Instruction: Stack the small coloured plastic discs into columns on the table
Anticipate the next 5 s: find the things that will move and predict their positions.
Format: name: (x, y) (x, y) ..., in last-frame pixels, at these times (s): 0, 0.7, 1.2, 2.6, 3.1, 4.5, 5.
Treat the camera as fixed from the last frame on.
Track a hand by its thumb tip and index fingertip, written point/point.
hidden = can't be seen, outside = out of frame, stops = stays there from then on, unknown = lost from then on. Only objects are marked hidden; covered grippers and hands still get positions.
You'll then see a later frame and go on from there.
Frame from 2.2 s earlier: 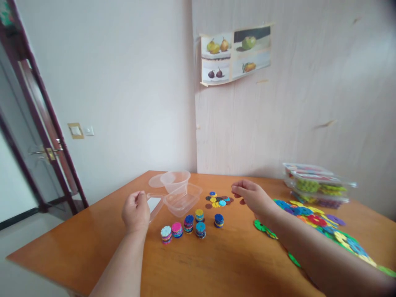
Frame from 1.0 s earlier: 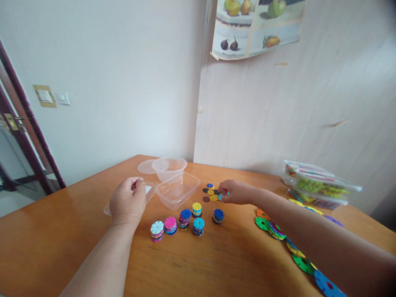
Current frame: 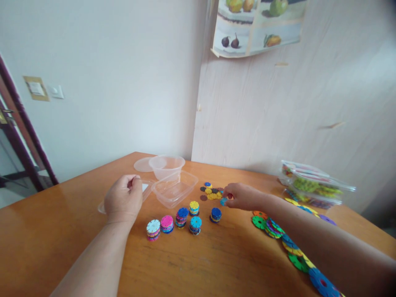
right hand: (227, 203)/(227, 200) (220, 190)/(223, 191) (226, 202)/(223, 199) (227, 204)/(225, 199) (227, 198)/(225, 193) (227, 196)/(227, 194) (225, 206)/(219, 198)

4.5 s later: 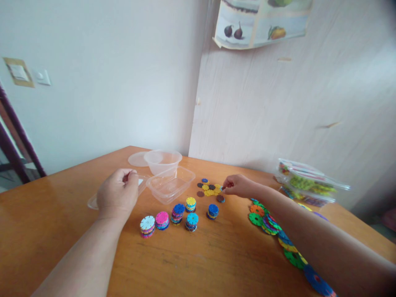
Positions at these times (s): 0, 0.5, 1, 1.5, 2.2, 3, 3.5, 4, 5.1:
brown plastic disc: (223, 189) (221, 193) (220, 197) (221, 198) (221, 198) hidden hidden hidden hidden
yellow plastic disc: hidden hidden hidden hidden hidden (206, 186) (206, 188) (213, 188) (222, 196)
right hand: (225, 193)/(225, 191) (222, 203)/(216, 194) (224, 204)/(218, 196) (221, 188)/(218, 184) (222, 195)/(220, 192) (206, 190)/(208, 187) (207, 191)/(207, 187) (215, 192)/(213, 188) (218, 188)/(219, 187)

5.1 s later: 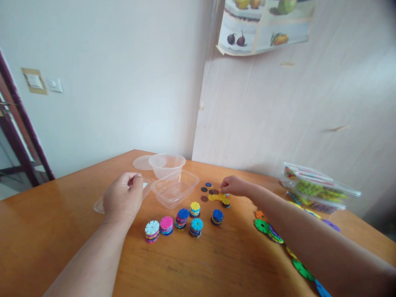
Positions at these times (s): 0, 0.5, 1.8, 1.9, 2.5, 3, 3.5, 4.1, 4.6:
yellow plastic disc: hidden hidden (221, 194) (222, 193) (228, 197) (227, 203) (226, 212) (230, 218) (231, 220)
right hand: (222, 192)/(223, 191) (227, 202)/(227, 197) (225, 197)/(223, 193) (224, 197)/(223, 194) (230, 193)/(233, 196) (228, 193)/(229, 193) (232, 210)/(234, 211) (232, 219)/(234, 215) (233, 224)/(234, 216)

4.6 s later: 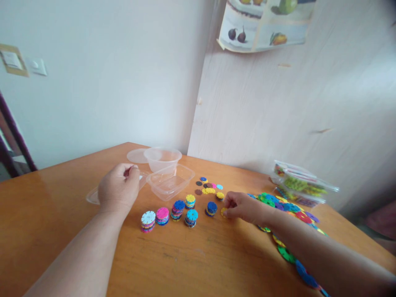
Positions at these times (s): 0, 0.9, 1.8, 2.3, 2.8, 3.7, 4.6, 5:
yellow plastic disc: (224, 212) (221, 193) (220, 194) hidden hidden hidden hidden hidden
brown plastic disc: (210, 185) (210, 185) (210, 185) (210, 185) (210, 185) (221, 193) stops
right hand: (225, 216)/(227, 209) (224, 193)/(225, 192) (222, 187)/(224, 186) (222, 192)/(224, 190) (210, 187)/(212, 186) (224, 191)/(227, 194) (213, 188)/(216, 187) (215, 187)/(219, 185)

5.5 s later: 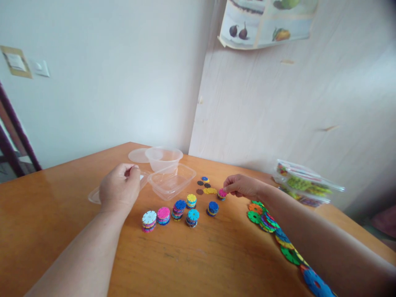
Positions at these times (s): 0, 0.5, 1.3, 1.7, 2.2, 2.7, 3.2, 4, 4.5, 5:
yellow plastic disc: (210, 190) (211, 190) (222, 188) (222, 192) (221, 193) (222, 194) (222, 194) hidden hidden hidden
yellow plastic disc: (214, 191) (214, 191) (214, 191) (214, 191) (214, 191) (214, 191) (215, 187) (222, 194) stops
right hand: (223, 194)/(227, 191) (213, 189)/(216, 188) (223, 185)/(226, 188) (223, 188)/(226, 192) (220, 198)/(222, 192) (219, 188)/(220, 188) (216, 191)/(220, 189) (229, 193)/(231, 193) (228, 205)/(224, 208) (220, 192)/(218, 192)

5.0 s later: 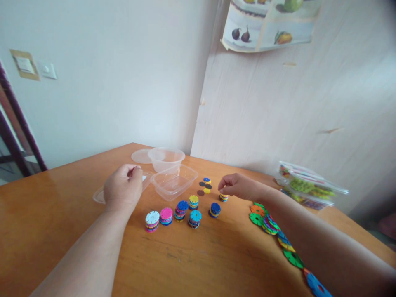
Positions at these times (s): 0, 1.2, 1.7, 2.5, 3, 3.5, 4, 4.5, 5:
brown plastic disc: (200, 193) (225, 190) (224, 195) (224, 195) (224, 195) hidden hidden hidden hidden
yellow plastic disc: (207, 191) (207, 191) (207, 191) (207, 191) (224, 190) (224, 193) stops
right hand: (222, 194)/(220, 193) (226, 189)/(230, 190) (218, 186)/(220, 187) (206, 191)/(210, 189) (224, 188)/(231, 190) (231, 204)/(217, 188) (228, 202)/(221, 193) (211, 187)/(213, 187) (210, 186)/(213, 186)

